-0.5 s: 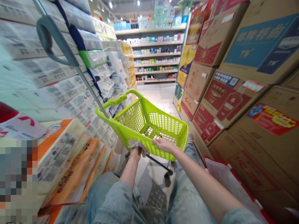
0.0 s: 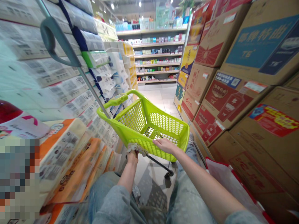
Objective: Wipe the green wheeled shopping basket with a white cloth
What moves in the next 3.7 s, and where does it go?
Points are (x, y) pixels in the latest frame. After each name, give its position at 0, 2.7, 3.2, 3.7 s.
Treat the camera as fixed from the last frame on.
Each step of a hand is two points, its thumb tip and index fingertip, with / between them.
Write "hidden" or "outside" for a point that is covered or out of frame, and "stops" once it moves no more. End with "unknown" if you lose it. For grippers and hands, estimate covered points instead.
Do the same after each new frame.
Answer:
white cloth: (135, 149) (142, 149) (144, 147) hidden
left hand: (137, 147)/(134, 145) (143, 146)/(141, 146) (146, 144)/(144, 145) unknown

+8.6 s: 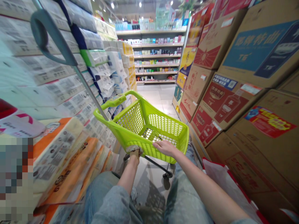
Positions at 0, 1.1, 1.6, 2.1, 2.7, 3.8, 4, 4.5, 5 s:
white cloth: (134, 151) (138, 139) (130, 135) (135, 132) (142, 140) (132, 137) (135, 138) (123, 132) (143, 141)
left hand: (140, 148)/(137, 147) (144, 140)/(143, 137) (135, 134)/(135, 133) (141, 136)/(143, 132) (147, 149)/(152, 137) (138, 136)/(139, 135) (140, 138)/(141, 136) (128, 133)/(130, 130) (150, 142)/(151, 140)

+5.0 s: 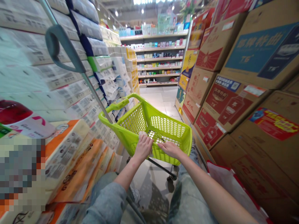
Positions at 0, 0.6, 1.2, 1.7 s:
white cloth: (146, 142) (125, 134) (144, 139) (127, 140)
left hand: (153, 144)/(154, 142) (133, 134)/(134, 134) (141, 143)/(144, 134) (125, 139)/(124, 136)

